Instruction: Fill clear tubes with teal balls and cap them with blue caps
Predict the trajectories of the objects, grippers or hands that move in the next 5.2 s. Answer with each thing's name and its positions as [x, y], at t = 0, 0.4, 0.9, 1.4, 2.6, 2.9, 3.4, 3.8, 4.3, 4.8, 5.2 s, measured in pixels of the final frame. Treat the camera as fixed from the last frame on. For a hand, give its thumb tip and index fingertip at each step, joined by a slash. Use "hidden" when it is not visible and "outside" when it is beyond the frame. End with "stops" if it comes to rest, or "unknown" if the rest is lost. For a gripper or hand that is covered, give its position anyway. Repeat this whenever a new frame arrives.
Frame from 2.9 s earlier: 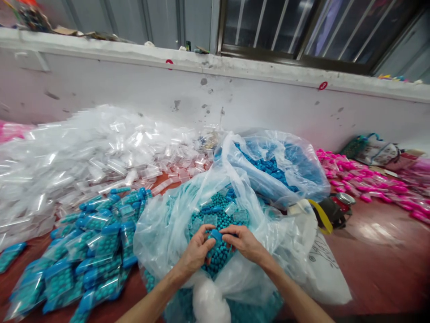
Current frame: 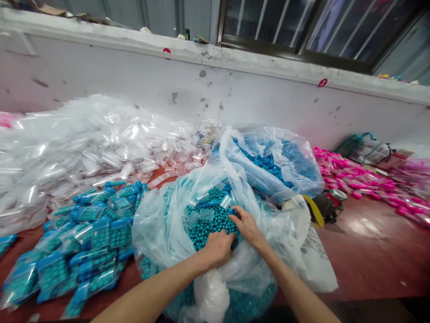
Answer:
clear tube of teal balls: hidden hidden hidden [215, 230] [212, 233] [213, 233] [211, 235] [210, 237] [210, 237] [210, 240] [212, 245]
blue cap: [233, 213] [237, 213] [227, 225] hidden [220, 224] [218, 222] [215, 221] [213, 224] [213, 226] [210, 225] [210, 230]
blue cap: hidden hidden hidden hidden [232, 239] hidden hidden hidden [226, 218] stops
left hand: [229, 250]/[233, 240] [204, 223]/[209, 216] [208, 227]/[211, 221] [231, 214]/[229, 214] [216, 226]/[213, 227] [217, 227]/[216, 225] [216, 226]/[214, 218] [215, 227]/[215, 219] [215, 229]/[214, 220] [214, 229]/[213, 218] [217, 231]/[217, 228]
right hand: [230, 216]/[230, 211] [231, 217]/[232, 211] [230, 229]/[225, 225] [240, 226]/[232, 225] [221, 228]/[212, 220] [222, 222]/[214, 217] [223, 227]/[215, 225] [223, 230]/[212, 231] [220, 223]/[220, 212] [205, 251]/[209, 217] [204, 253]/[211, 223]

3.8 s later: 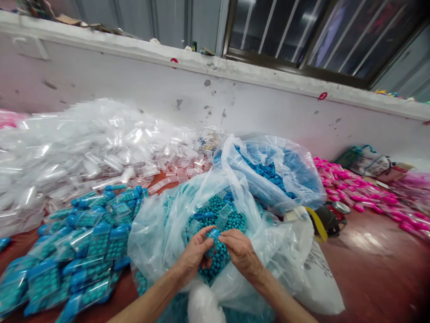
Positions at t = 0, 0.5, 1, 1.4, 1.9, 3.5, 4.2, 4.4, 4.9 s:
clear tube of teal balls: [211, 249] [210, 249] [211, 251] [213, 257] hidden hidden hidden hidden hidden
blue cap: hidden [227, 228] [227, 230] [227, 232] [227, 233] hidden [225, 222] [222, 223] [220, 221]
left hand: [216, 237]/[215, 228] [216, 240]/[215, 230] [215, 240]/[213, 228] [218, 242]/[217, 239] [126, 214]/[113, 197] [226, 222]/[225, 221] [224, 223]/[219, 226] [224, 224]/[219, 228] [221, 223]/[218, 225]
right hand: [225, 241]/[213, 241] [221, 234]/[221, 221] [205, 263]/[210, 227] [204, 265]/[212, 233] [221, 233]/[218, 224] [227, 224]/[221, 225] [232, 227]/[225, 219] [230, 226]/[223, 223] [226, 223]/[222, 225]

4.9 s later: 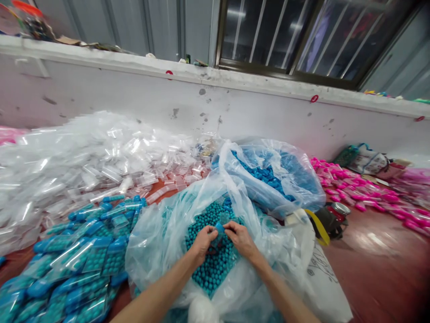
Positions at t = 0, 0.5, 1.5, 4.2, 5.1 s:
clear tube of teal balls: [216, 240] [213, 241] [214, 249] hidden hidden
left hand: [220, 231]/[218, 233] [215, 233]/[215, 226] [217, 239]/[217, 225] [201, 238]/[202, 230] [197, 234]/[196, 226]
right hand: [226, 230]/[221, 232] [221, 234]/[217, 236] [210, 263]/[213, 227] unknown

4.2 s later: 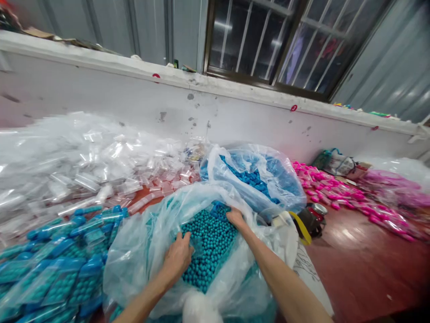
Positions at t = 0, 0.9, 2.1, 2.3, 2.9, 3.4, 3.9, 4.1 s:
clear tube of teal balls: [196, 244] [196, 244] [208, 241] [212, 236] [195, 244] [188, 255] [189, 256] [192, 258]
left hand: [189, 249]/[190, 239] [184, 245]/[183, 235] [218, 229]/[218, 229] [215, 229]/[215, 228] [199, 236]/[196, 237] [191, 243]/[190, 244] [193, 247]/[192, 246] [196, 253]/[195, 249]

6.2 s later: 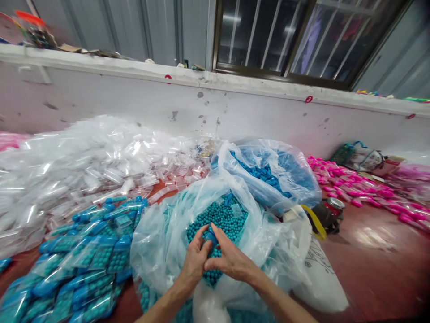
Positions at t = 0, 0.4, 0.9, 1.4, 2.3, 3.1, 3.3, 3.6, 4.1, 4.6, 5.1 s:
clear tube of teal balls: [209, 249] [211, 255] [214, 258] [207, 259] hidden hidden hidden hidden hidden hidden hidden
left hand: [213, 238]/[209, 226] [217, 241]/[215, 231] [218, 246]/[218, 234] [208, 247]/[209, 242] [206, 244]/[207, 244] [213, 234]/[213, 230] [214, 234]/[211, 229] [213, 233]/[212, 228] [212, 234]/[209, 231] [210, 235]/[206, 233] [208, 240]/[206, 237]
right hand: [205, 267]/[210, 226] [206, 271]/[208, 224] [206, 271]/[211, 230] [204, 277]/[205, 233] [221, 229]/[213, 230] [212, 219]/[209, 218] [227, 198]/[222, 196] [226, 195]/[227, 191] [233, 205]/[235, 201] [228, 238]/[225, 229] [230, 238]/[221, 235]

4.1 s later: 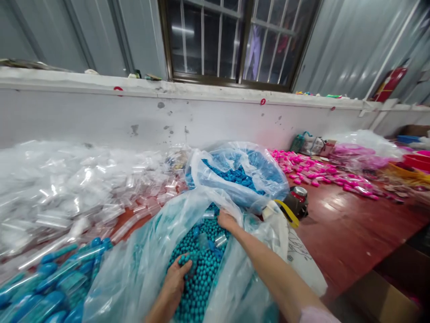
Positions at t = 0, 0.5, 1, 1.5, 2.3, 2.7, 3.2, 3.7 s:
clear tube of teal balls: [185, 267] [190, 269] [189, 273] [185, 282] [187, 283] [191, 280] [192, 285] [194, 288]
left hand: [195, 259]/[192, 255] [192, 262]/[190, 258] [191, 270]/[189, 266] [190, 266]/[189, 274] [189, 271]/[192, 263] [193, 272]/[193, 259] [196, 274]/[196, 258] [199, 273]/[198, 261]
right hand: [215, 216]/[217, 211] [214, 256]/[210, 246] [216, 256]/[207, 255] [210, 257]/[204, 247] [197, 266]/[192, 261] [196, 269]/[194, 265] [201, 271]/[208, 281] [200, 274]/[210, 287]

